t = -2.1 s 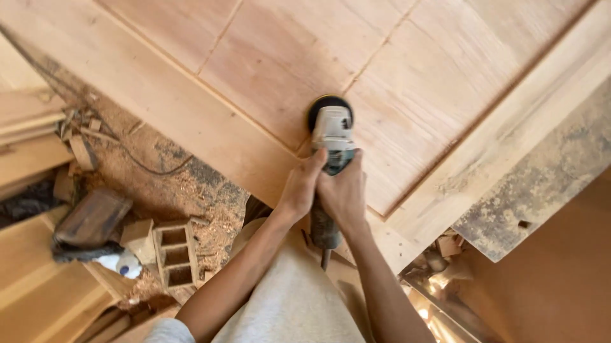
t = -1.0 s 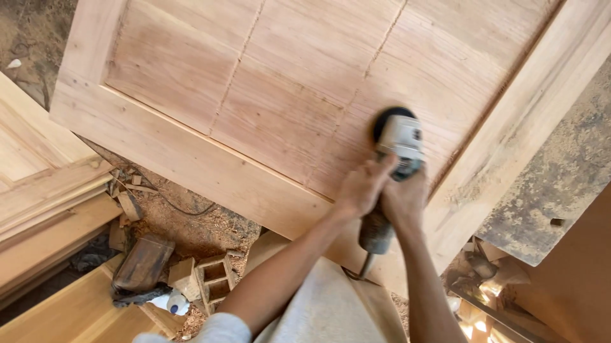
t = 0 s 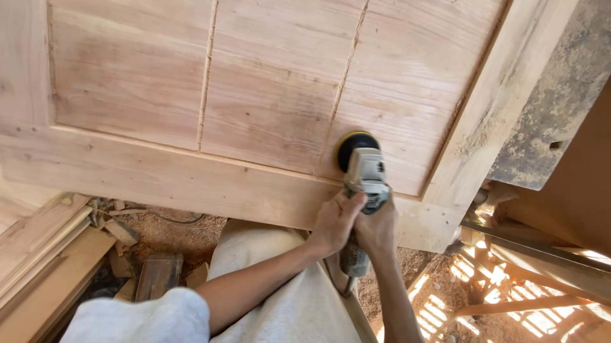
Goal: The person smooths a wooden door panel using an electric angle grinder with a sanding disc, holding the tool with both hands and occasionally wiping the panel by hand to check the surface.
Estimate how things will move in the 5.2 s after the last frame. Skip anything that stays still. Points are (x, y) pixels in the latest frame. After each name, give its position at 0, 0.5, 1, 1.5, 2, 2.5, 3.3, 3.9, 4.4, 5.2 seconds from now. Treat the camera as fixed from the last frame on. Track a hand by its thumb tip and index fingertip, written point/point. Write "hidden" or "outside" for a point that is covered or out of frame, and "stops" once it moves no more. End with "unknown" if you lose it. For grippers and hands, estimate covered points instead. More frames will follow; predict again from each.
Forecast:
green angle grinder with sanding disc: (364, 202) (354, 206) (388, 213) (412, 219) (416, 203) (427, 163) (347, 142) (339, 140) (390, 156) (361, 217)
left hand: (361, 193)/(363, 206) (348, 202)/(356, 203) (384, 204)/(381, 218) (413, 208)/(396, 227) (420, 190)/(402, 212) (431, 144)/(409, 162) (337, 122)/(348, 128) (312, 171)/(334, 176) (389, 238)/(360, 213) (268, 169)/(258, 134)
right hand: (342, 197)/(369, 190) (337, 206)/(364, 191) (375, 209)/(394, 201) (398, 213)/(417, 210) (406, 196)/(421, 194) (417, 152)/(433, 157) (336, 133)/(367, 126) (318, 135)/(329, 124) (392, 150)/(376, 151) (353, 214)/(349, 209)

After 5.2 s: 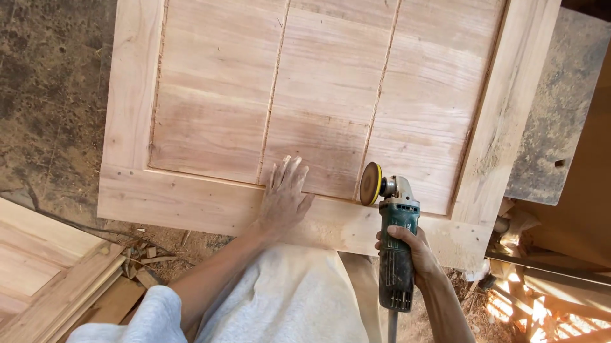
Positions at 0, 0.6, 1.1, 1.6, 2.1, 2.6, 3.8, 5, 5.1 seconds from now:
green angle grinder with sanding disc: (398, 233) (392, 232) (391, 231) (393, 216) (404, 163) (415, 112) outside (509, 230) (504, 229)
left hand: (313, 196)/(304, 167) (316, 207)/(305, 174) (314, 206)/(304, 174) (312, 173)/(297, 143) (313, 95)/(294, 66) (314, 94)/(296, 65) (317, 88)/(295, 56) (363, 213)/(367, 197) (384, 252)/(390, 255)
right hand: (392, 229)/(385, 229) (386, 227)/(380, 227) (384, 226)/(377, 227) (385, 211)/(381, 211) (399, 160)/(392, 168) (410, 107)/(402, 120) outside (516, 220)/(491, 215) (514, 225)/(489, 215)

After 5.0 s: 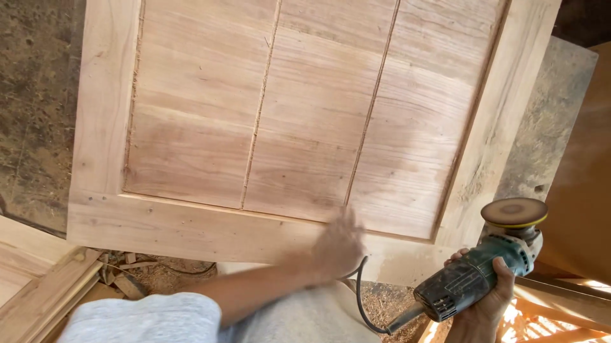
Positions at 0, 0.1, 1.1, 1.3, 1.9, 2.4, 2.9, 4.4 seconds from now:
green angle grinder with sanding disc: (491, 264) (486, 264) (429, 240) (397, 221) (314, 246) (322, 246) (312, 250) (311, 250)
left hand: (350, 243)/(355, 225) (370, 286)/(376, 288) (399, 307)/(406, 285) (358, 247)/(353, 242) (313, 216)/(313, 216) (324, 227)/(317, 221) (312, 226)/(307, 220) (320, 229)/(311, 221)
right hand: (498, 257)/(474, 246) (496, 263)/(473, 248) (453, 259)/(413, 213) (401, 223)/(382, 203) (309, 270)/(338, 241) (318, 276)/(341, 246) (304, 276)/(332, 250) (304, 273)/(331, 248)

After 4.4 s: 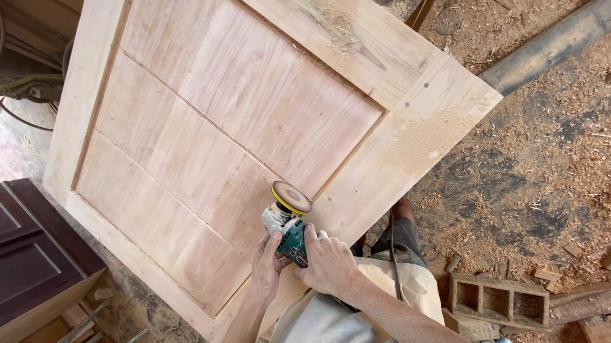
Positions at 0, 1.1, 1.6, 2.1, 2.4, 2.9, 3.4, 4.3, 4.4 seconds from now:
green angle grinder with sanding disc: (297, 248) (232, 192) (194, 157) (161, 128) (146, 115) (124, 96) (124, 97) (274, 178) (272, 193)
left hand: (275, 232)/(288, 225) (242, 180)/(198, 181) (235, 184)/(199, 183) (227, 185)/(198, 181) (221, 184)/(199, 183) (224, 186)/(202, 187) (224, 186)/(201, 186) (260, 231)/(241, 222) (253, 256)/(245, 252)
right hand: (302, 272)/(317, 225) (231, 213)/(251, 168) (188, 172)/(211, 140) (155, 150)/(178, 110) (140, 136)/(164, 95) (118, 116)/(140, 85) (120, 118)/(139, 78) (260, 199)/(272, 176) (257, 213)/(271, 190)

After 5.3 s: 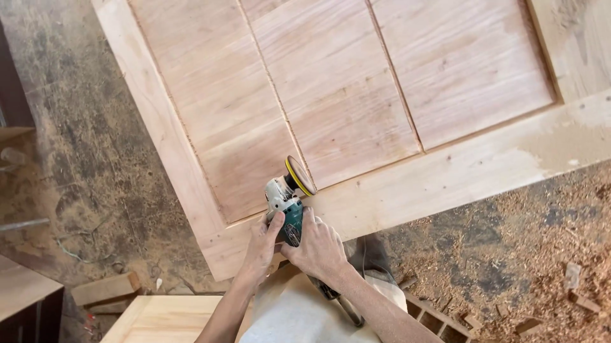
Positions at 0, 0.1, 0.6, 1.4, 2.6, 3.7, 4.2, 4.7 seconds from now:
green angle grinder with sanding disc: (295, 229) (297, 231) (295, 234) (292, 229) (257, 155) (211, 35) outside (206, 10)
left hand: (280, 214)/(288, 213) (283, 216)/(291, 215) (281, 224)/(286, 221) (279, 218)/(282, 218) (235, 119)/(211, 103) (242, 153)/(215, 139) (241, 122)/(218, 109) (239, 125)/(216, 111)
right hand: (281, 246)/(306, 220) (287, 249)/(310, 222) (289, 254)/(311, 224) (285, 245)/(309, 221) (246, 165)/(275, 146) (200, 47)/(235, 26) (182, 7)/outside (193, 22)/(220, 4)

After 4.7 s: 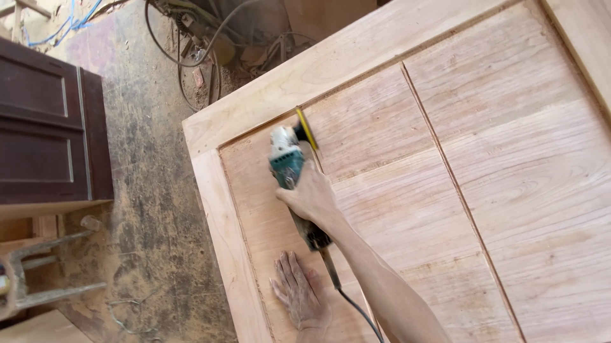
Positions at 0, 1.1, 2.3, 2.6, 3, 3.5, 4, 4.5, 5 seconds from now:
green angle grinder with sanding disc: (293, 178) outside outside outside outside outside outside (396, 257) (362, 171)
left hand: (310, 272)/(288, 255) outside outside outside outside (273, 337)/(251, 319) (309, 269)/(286, 251) (311, 266)/(289, 248) (308, 264)/(286, 246)
right hand: (282, 193)/(305, 168) outside outside outside outside outside outside/(419, 333) (383, 257)/(390, 258) (350, 168)/(358, 176)

